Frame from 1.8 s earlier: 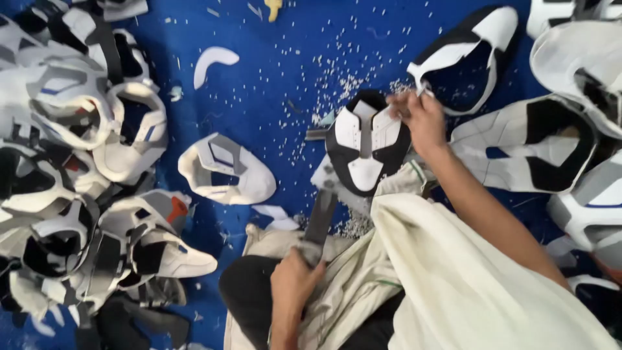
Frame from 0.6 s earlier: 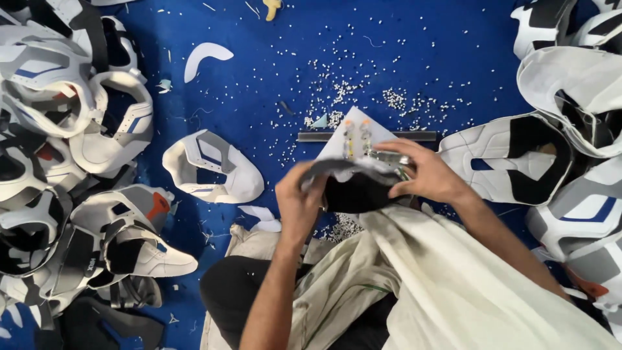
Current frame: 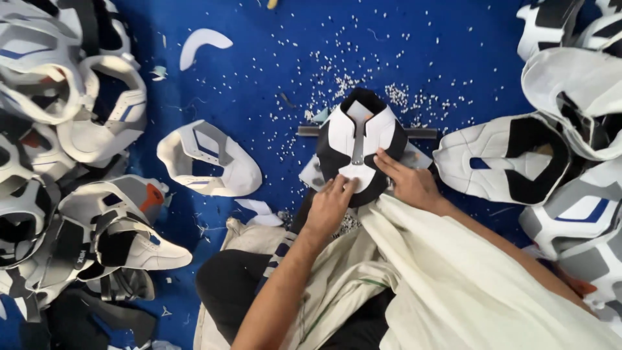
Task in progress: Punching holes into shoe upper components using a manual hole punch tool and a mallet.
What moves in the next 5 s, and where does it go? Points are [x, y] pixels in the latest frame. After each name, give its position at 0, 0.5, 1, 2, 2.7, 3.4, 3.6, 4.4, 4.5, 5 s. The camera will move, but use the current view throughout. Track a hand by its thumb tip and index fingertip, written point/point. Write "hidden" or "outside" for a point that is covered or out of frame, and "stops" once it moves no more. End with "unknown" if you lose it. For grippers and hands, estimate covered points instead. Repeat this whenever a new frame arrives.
small metal hole punch: [413, 176] [424, 173] [430, 161] [413, 184] [402, 161] [387, 195] [392, 194] [388, 194] stops
black and white shoe upper: [360, 146] [359, 158] [359, 158] [376, 157] [369, 164] [376, 154] stops
left hand: [344, 198]/[352, 184] [326, 186]/[313, 168] [335, 174]/[320, 145] [353, 194]/[365, 178] [355, 231]/[362, 216] [293, 317]/[282, 300] [363, 330]/[354, 288] [409, 320]/[413, 294] [412, 319]/[420, 288] [436, 319]/[440, 284]
right hand: [397, 183]/[375, 160] [422, 177]/[421, 160] [430, 163]/[428, 145] [408, 187]/[396, 166] [394, 167]/[386, 163] [383, 199]/[381, 201] [386, 196]/[384, 201] [383, 199]/[377, 204] stops

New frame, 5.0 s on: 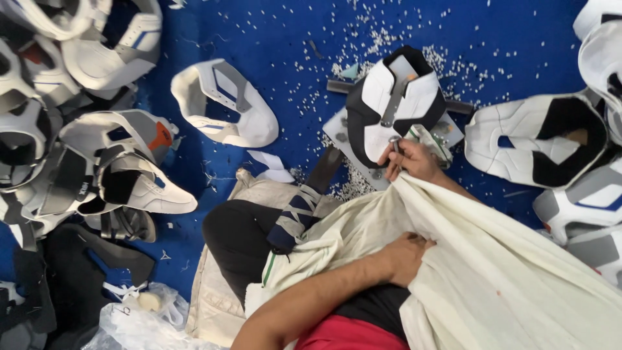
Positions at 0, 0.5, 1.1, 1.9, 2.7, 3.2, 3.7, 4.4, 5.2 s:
flat metal bar mallet with wrapped handle: [307, 197] [307, 197] [307, 197] [307, 197] [307, 197] [307, 197] [307, 197] [310, 185] [288, 192]
small metal hole punch: [396, 149] [394, 145] [391, 145] [391, 147] [387, 139] [350, 229] [376, 219] [365, 197] [394, 112]
left hand: [426, 273]/[435, 241] [406, 271]/[408, 251] [423, 281]/[432, 241] [428, 282]/[435, 251] [289, 329]/[286, 299] outside outside/[278, 349] [307, 222]/[291, 189] [325, 232]/[311, 214]
right hand: [391, 154]/[385, 160] [387, 151]/[382, 156] [385, 151]/[381, 155] [383, 153]/[380, 159] [382, 147]/[376, 155] [358, 240]/[345, 241] [380, 233]/[384, 225] [367, 201]/[376, 209] [386, 119]/[385, 120]

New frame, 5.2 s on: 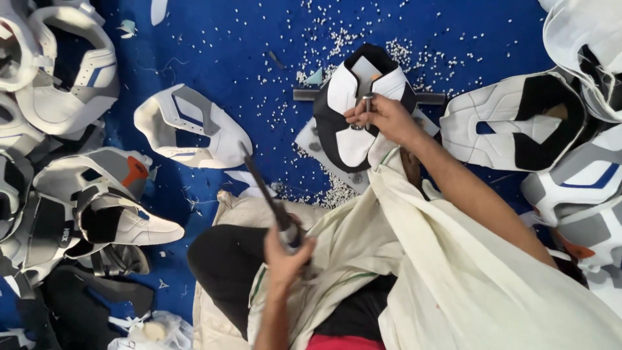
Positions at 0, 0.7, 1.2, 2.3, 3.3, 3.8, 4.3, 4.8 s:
flat metal bar mallet with wrapped handle: [272, 202] [296, 176] [329, 170] [305, 245] [280, 261] [307, 169] [240, 308] [331, 149]
small metal hole punch: [368, 105] [363, 113] [374, 99] [364, 103] [369, 79] [382, 69] [379, 70] [377, 80]
left hand: [314, 239]/[298, 222] [328, 231]/[304, 221] [339, 211]/[321, 200] [343, 200]/[327, 194] [349, 189]/[322, 170] [342, 209]/[315, 188] [349, 272]/[308, 252] [340, 196]/[318, 186]
right hand: [361, 113]/[360, 114] [356, 119]/[347, 114] [369, 99]/[364, 103] [359, 108]/[352, 108] [364, 86]/[360, 89] [376, 68]/[371, 71] [372, 73]/[367, 78] [370, 81]/[366, 83]

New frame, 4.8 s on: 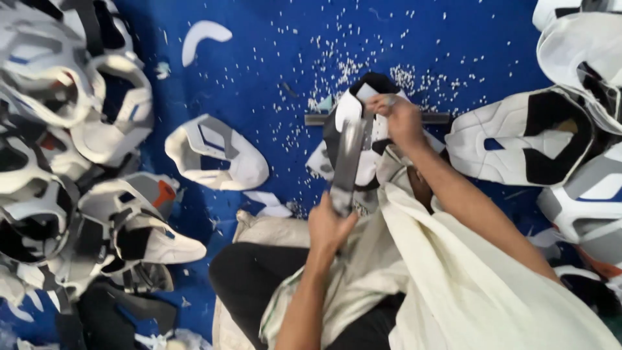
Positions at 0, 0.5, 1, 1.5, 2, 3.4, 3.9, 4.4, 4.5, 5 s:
flat metal bar mallet with wrapped handle: [346, 167] [316, 233] [316, 225] [316, 225] [320, 236] [341, 187] [254, 258] [305, 191] [262, 257] [294, 223]
small metal hole punch: [386, 102] [472, 115] [450, 124] [405, 125] [354, 126] hidden [359, 116] [363, 105] stops
black and white shoe upper: [365, 128] [365, 128] [370, 125] [353, 126] [370, 129] stops
left hand: [354, 211]/[333, 202] [318, 247]/[300, 231] [334, 139]/[325, 122] [322, 148]/[308, 127] [333, 268]/[309, 239] [343, 223]/[325, 219] [332, 254]/[308, 244] [335, 230]/[316, 218] [336, 244]/[293, 222] [342, 235]/[319, 224]
right hand: [379, 103]/[376, 105] [459, 121]/[451, 115] [444, 123]/[443, 123] [460, 102]/[470, 120] [350, 131]/[347, 131] [358, 152]/[341, 143] [354, 125]/[351, 129] [358, 107]/[356, 110] [357, 117]/[352, 118] [354, 115]/[352, 118]

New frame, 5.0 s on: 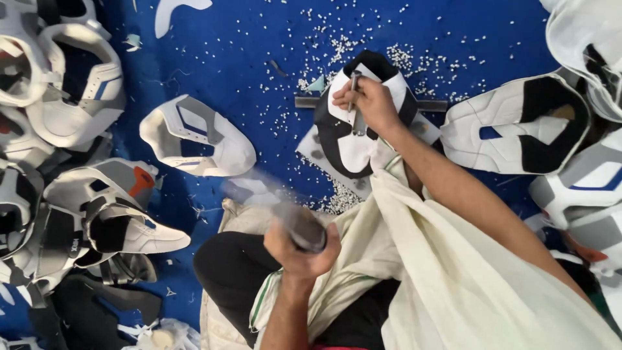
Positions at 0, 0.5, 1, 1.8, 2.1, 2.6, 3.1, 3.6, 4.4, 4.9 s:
flat metal bar mallet with wrapped handle: [282, 212] [298, 188] [284, 180] [321, 213] [324, 228] [324, 228] [324, 228] [324, 228] [316, 213] [269, 190]
small metal hole punch: [353, 87] [360, 74] [357, 71] [427, 78] [588, 100] [577, 167] [435, 87] [398, 100] [363, 112] [361, 122]
black and white shoe upper: [363, 113] [363, 113] [363, 113] [363, 113] [375, 115] [35, 122] hidden hidden hidden hidden
white and grey shoe upper with blue stripes: [588, 53] [588, 53] [588, 53] [588, 53] [588, 53] outside [374, 113] [369, 112] [360, 115] [360, 115]
left hand: [332, 224]/[308, 213] [338, 218]/[306, 200] [325, 215]/[298, 198] [322, 243]/[292, 219] [336, 133]/[310, 128] [309, 148]/[290, 130] [327, 99]/[331, 74] [341, 168]/[356, 143] [314, 247]/[296, 214] [322, 251]/[279, 208]
right hand: [346, 95]/[343, 98] [355, 73]/[350, 77] [354, 66]/[350, 69] [421, 81]/[413, 78] [564, 100]/[578, 86] [549, 155]/[562, 144] [396, 109]/[406, 51] [401, 163]/[384, 136] [357, 123]/[354, 125] [359, 127]/[347, 120]

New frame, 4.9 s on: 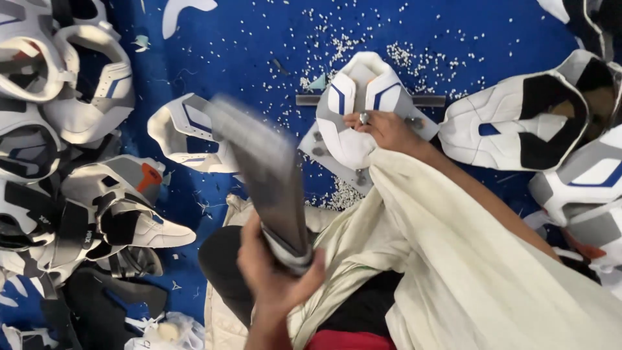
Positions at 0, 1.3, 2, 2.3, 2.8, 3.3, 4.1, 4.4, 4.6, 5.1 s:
flat metal bar mallet with wrapped handle: [267, 185] [290, 236] [338, 157] [304, 236] [305, 176] [333, 153] [310, 214] [286, 171] [244, 306] [250, 242]
small metal hole punch: [363, 120] [367, 105] [369, 97] [370, 88] [384, 71] [390, 72] [343, 120] [350, 80] [346, 96] [352, 84]
left hand: [323, 246]/[279, 204] [346, 205]/[325, 201] [348, 198]/[332, 188] [346, 201]/[323, 192] [342, 216]/[317, 198] [347, 195]/[328, 187] [335, 210]/[312, 195] [326, 217]/[303, 205] [307, 252]/[299, 226] [327, 215]/[291, 199]
right hand: [361, 125]/[349, 118] [364, 107]/[357, 107] [367, 100]/[358, 101] [367, 92]/[357, 89] [379, 66]/[376, 71] [381, 71]/[375, 78] [346, 121]/[336, 117] [348, 89]/[341, 93] [343, 105]/[335, 104] [345, 85]/[341, 87]

